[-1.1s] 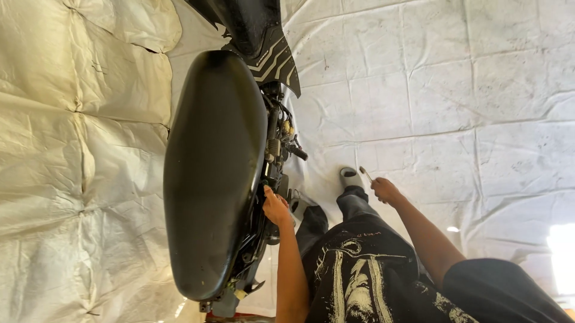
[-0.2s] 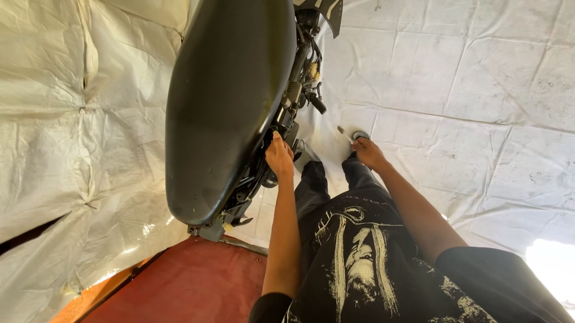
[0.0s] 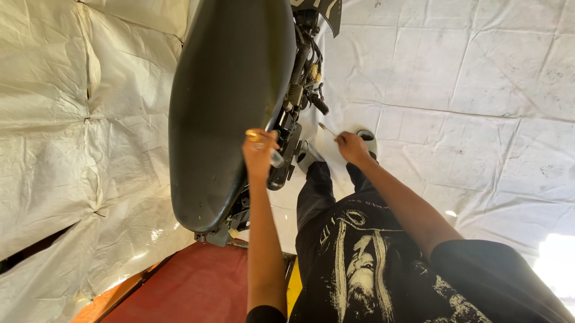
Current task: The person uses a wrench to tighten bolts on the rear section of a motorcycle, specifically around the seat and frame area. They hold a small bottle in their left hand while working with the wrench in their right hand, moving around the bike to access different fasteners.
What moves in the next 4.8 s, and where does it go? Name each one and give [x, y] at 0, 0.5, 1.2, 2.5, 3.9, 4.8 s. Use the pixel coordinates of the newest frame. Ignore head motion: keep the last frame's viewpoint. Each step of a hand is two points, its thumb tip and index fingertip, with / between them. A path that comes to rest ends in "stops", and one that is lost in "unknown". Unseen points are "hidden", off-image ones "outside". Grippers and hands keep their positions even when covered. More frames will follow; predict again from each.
small clear bottle with gold cap: [267, 150] [250, 129] stops
small slim wrench: [329, 132] [313, 117] [291, 96] [290, 107] hidden hidden
left hand: [276, 133]/[270, 137] [251, 115]/[253, 123] [251, 117]/[252, 124] [253, 112]/[253, 122] stops
right hand: [340, 137]/[338, 139] [311, 102]/[304, 102] [294, 110]/[295, 105] [301, 112]/[300, 111] [303, 96]/[301, 98] [302, 94]/[300, 97]

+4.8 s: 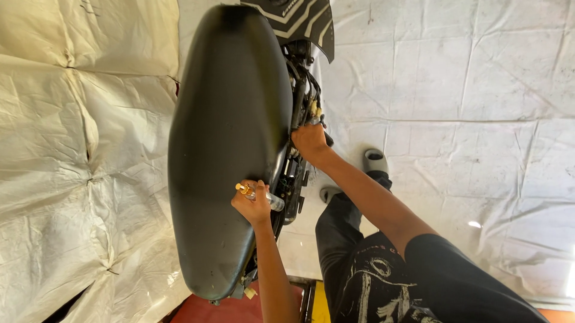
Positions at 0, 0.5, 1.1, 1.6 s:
right hand: [307, 141]/[305, 143] [311, 138]/[308, 142] [318, 156]/[315, 155] [313, 161]/[312, 162]

